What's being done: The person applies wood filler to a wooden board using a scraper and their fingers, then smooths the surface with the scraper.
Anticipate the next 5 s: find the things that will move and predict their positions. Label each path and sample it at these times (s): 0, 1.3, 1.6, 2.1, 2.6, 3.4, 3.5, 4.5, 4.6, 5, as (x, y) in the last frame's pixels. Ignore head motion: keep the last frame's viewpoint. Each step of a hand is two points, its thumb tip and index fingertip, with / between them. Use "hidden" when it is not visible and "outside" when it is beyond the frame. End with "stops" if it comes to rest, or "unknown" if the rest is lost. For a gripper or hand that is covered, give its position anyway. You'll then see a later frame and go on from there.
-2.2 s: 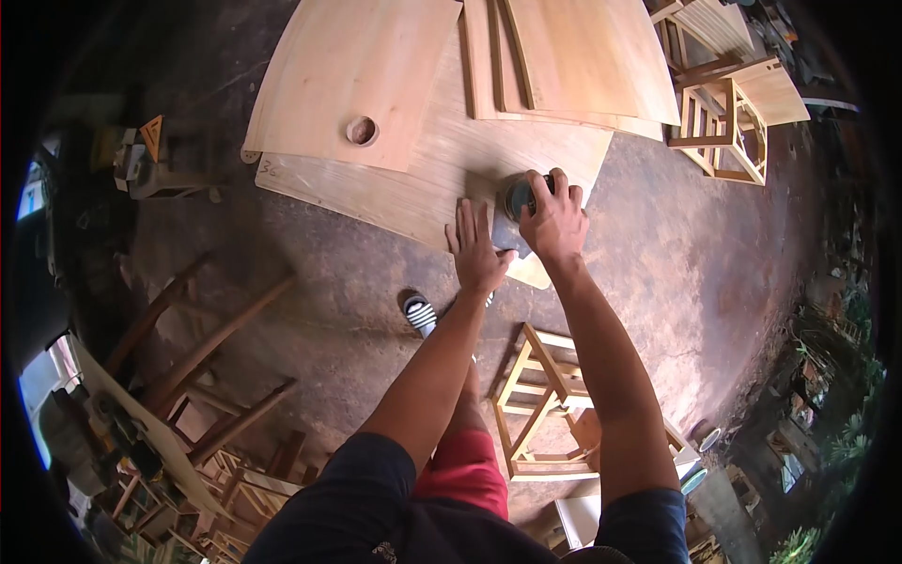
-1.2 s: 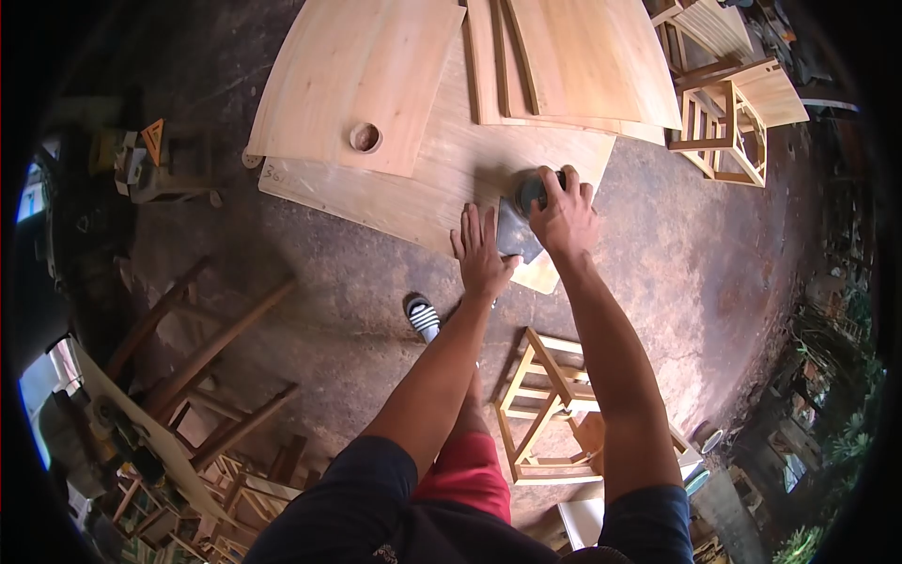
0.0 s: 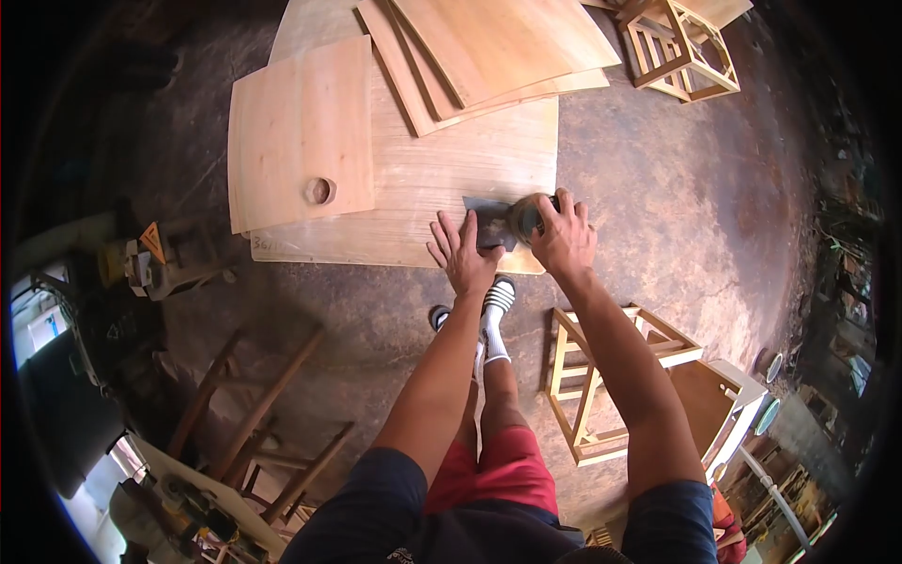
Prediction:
dark teal orbital sander: (533, 217) (512, 185) (512, 183) (525, 223) (538, 223) (501, 188) (479, 188) (546, 219) (545, 218) (539, 199)
left hand: (502, 251)/(471, 212) (502, 250)/(469, 211) (502, 251)/(468, 212) (498, 250)/(468, 211) (499, 251)/(468, 212) (499, 249)/(451, 212) (498, 249)/(446, 213) (501, 249)/(473, 211) stops
right hand: (543, 230)/(538, 202) (519, 200)/(511, 170) (520, 195)/(513, 166) (540, 236)/(532, 208) (550, 232)/(549, 204) (506, 200)/(499, 169) (486, 201)/(476, 171) (555, 229)/(554, 199) (555, 228)/(554, 198) (548, 211)/(543, 182)

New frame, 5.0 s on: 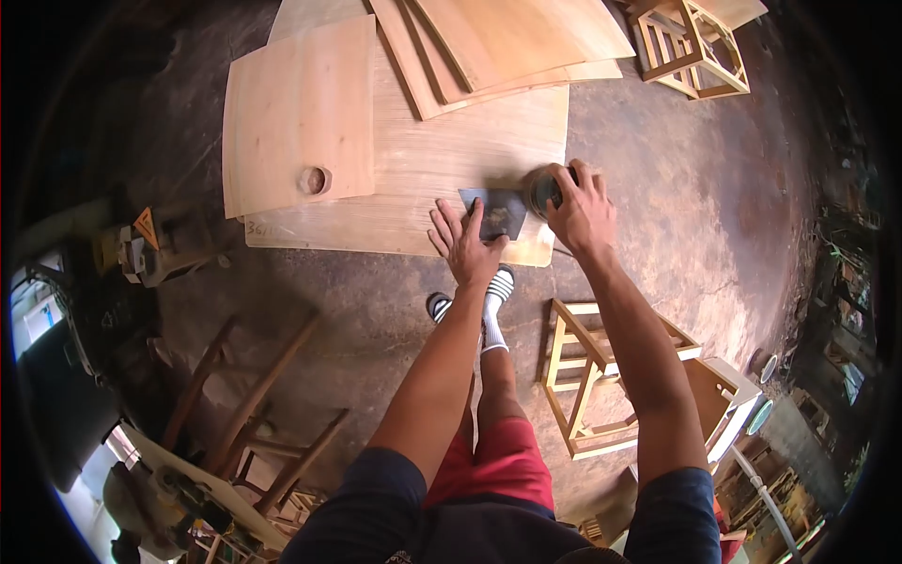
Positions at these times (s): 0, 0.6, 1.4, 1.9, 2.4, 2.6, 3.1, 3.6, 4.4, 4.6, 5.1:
dark teal orbital sander: (548, 190) (544, 171) (536, 172) (591, 228) (477, 195) (463, 189) (457, 187) (438, 179) (430, 158) stops
flat metal scraper: (496, 213) (498, 212) (492, 214) (494, 210) (369, 371) (372, 457) (268, 464) (244, 442) (146, 386) (101, 389) (123, 388)
left hand: (504, 240)/(478, 200) (504, 240)/(478, 200) (508, 236)/(453, 198) (498, 230)/(465, 196) (366, 389)/(356, 391) (366, 459)/(353, 461) (270, 476)/(268, 477) (242, 452)/(244, 457) (151, 414)/(151, 396) (111, 415)/(105, 392) (114, 405)/(113, 388)
right hand: (558, 203)/(554, 172) (552, 181)/(551, 153) (543, 182)/(542, 153) (608, 239)/(619, 212) (490, 223)/(467, 181) (463, 219)/(446, 167) (459, 217)/(436, 162) (434, 207)/(418, 155) (409, 177)/(405, 126) (392, 178)/(399, 126) (394, 173)/(412, 126)

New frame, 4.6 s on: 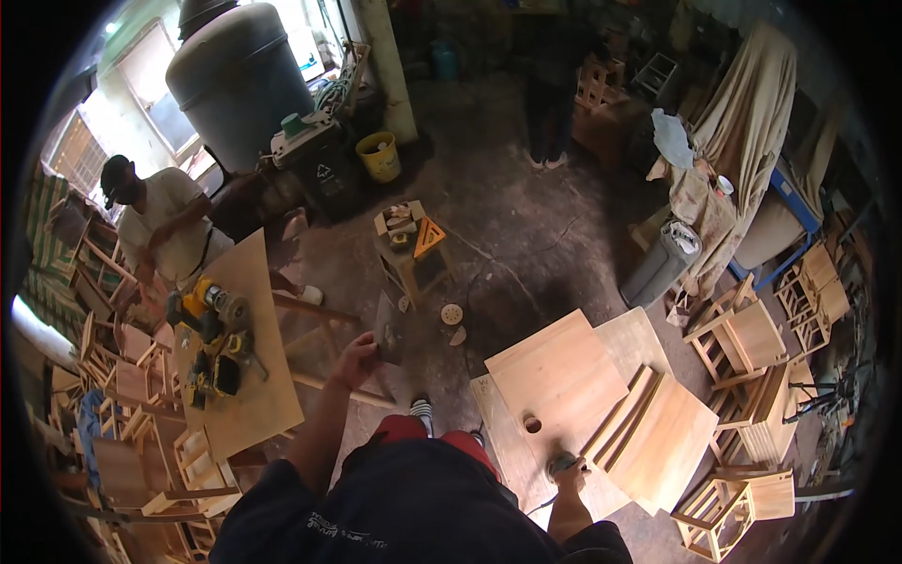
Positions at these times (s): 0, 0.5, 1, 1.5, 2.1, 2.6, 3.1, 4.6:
flat metal scraper: (388, 330) (366, 322) (394, 350) (422, 307) (451, 196) (518, 167) (610, 183) (502, 359)
left hand: (372, 345)/(382, 330) (346, 310)/(359, 306) (382, 326)/(400, 334) (397, 276)/(419, 291) (437, 169)/(451, 186) (514, 142)/(526, 160) (605, 167)/(606, 175) (535, 401)/(549, 423)
right hand: (555, 469)/(581, 459) (558, 469)/(583, 465) (574, 474)/(599, 467) (575, 466)/(606, 464) (466, 189)/(462, 194) (534, 161)/(529, 164) (624, 186)/(620, 191) (496, 360)/(499, 362)

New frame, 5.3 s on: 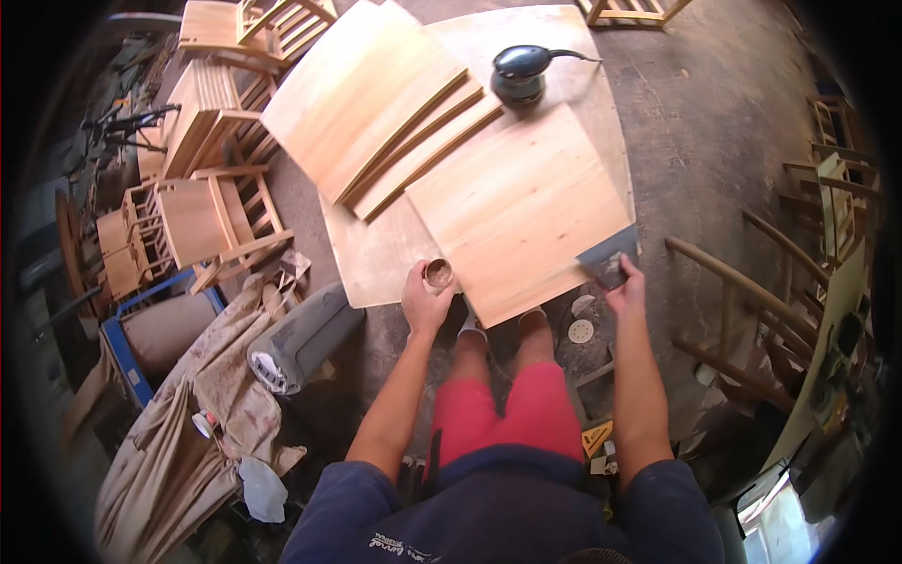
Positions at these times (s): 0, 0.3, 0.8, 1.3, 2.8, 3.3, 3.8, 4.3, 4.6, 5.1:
flat metal scraper: (609, 258) (565, 301) (424, 447) (452, 463) outside outside outside outside outside outside
small can of wood filler: (438, 275) (427, 301) (421, 360) (442, 381) (589, 530) outside outside outside outside outside
left hand: (451, 281)/(428, 264) (433, 314)/(411, 293) (424, 384)/(392, 357) (446, 414)/(441, 383) (608, 556)/(610, 549) outside outside outside outside outside
right hand: (622, 254)/(616, 253) (573, 302)/(575, 291) (432, 446)/(446, 422) (464, 465)/(483, 445) outside outside outside outside outside outside

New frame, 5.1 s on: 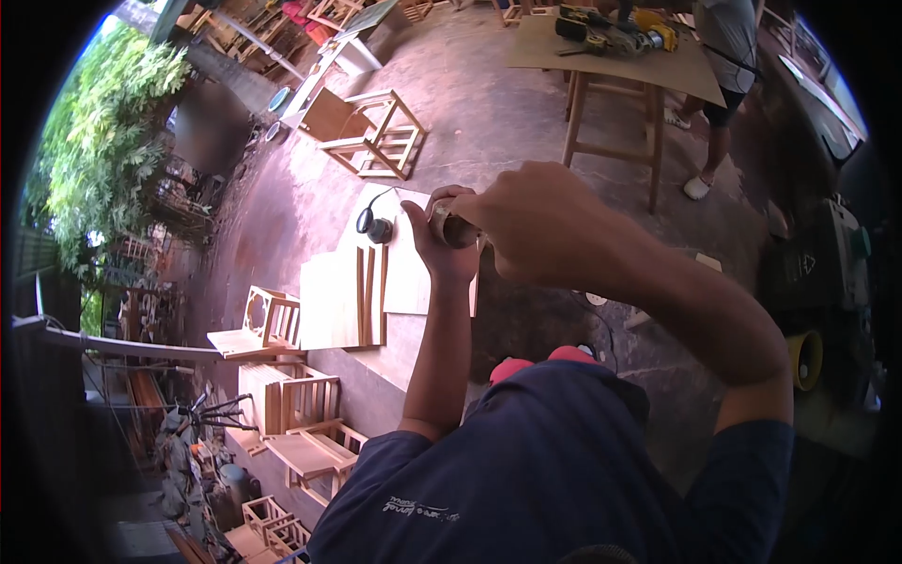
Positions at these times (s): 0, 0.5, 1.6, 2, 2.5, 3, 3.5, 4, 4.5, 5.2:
flat metal scraper: (462, 230) (457, 224) (502, 198) (521, 188) (494, 184) (497, 194) (499, 193) (513, 199) (524, 201) (539, 204)
small can of wood filler: (450, 223) (448, 209) (488, 181) (478, 190) (483, 173) (481, 187) (486, 188) (507, 194) (502, 196) (518, 199)
left hand: (401, 206)/(456, 193) (412, 192)/(449, 180) (458, 152)/(487, 155) (441, 151)/(473, 156) (460, 140)/(487, 146) (453, 156)/(480, 155) (450, 155)/(481, 154) (484, 172)/(512, 175) (480, 165)/(510, 171) (499, 167)/(521, 174)
right hand: (505, 244)/(478, 223) (494, 233)/(479, 218) (536, 199)/(517, 192) (575, 211)/(562, 197) (537, 201)/(523, 195) (549, 216)/(533, 211) (560, 211)/(542, 202) (542, 220)/(532, 216) (543, 219)/(537, 213) (577, 218)/(569, 216)

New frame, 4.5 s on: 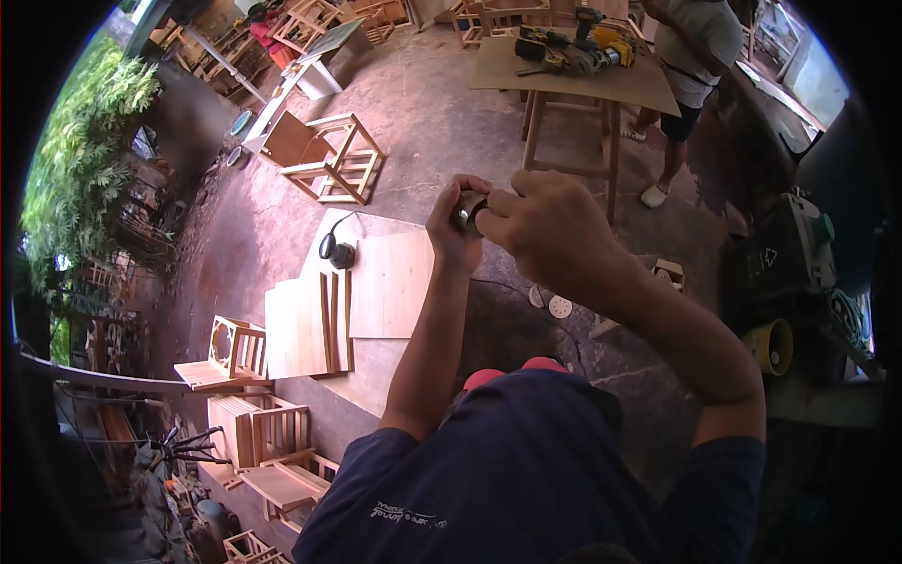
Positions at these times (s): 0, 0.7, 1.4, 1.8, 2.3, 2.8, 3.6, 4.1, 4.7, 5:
flat metal scraper: (493, 216) (508, 218) (468, 263) (412, 321) (352, 329) (408, 304) (419, 280) stops
small can of wood filler: (469, 213) (485, 215) (456, 259) (414, 314) (351, 322) (353, 326) (388, 349) (380, 388) (386, 381) (388, 381)
left hand: (448, 184)/(477, 188) (466, 185)/(487, 191) (434, 238)/(455, 238) (393, 302)/(410, 300) (336, 313)/(348, 310) (340, 321)/(349, 317) (377, 344)/(385, 341) (374, 380)/(381, 380) (379, 372)/(387, 373) (382, 372)/(389, 373)
right hand: (512, 231)/(506, 226) (544, 228)/(536, 227) (499, 259)/(480, 256) (439, 316)/(419, 313) (367, 326)/(354, 323) (407, 294)/(406, 295) (429, 281)/(421, 278) (424, 288)/(414, 281) (426, 295)/(416, 287) (427, 284)/(416, 278)

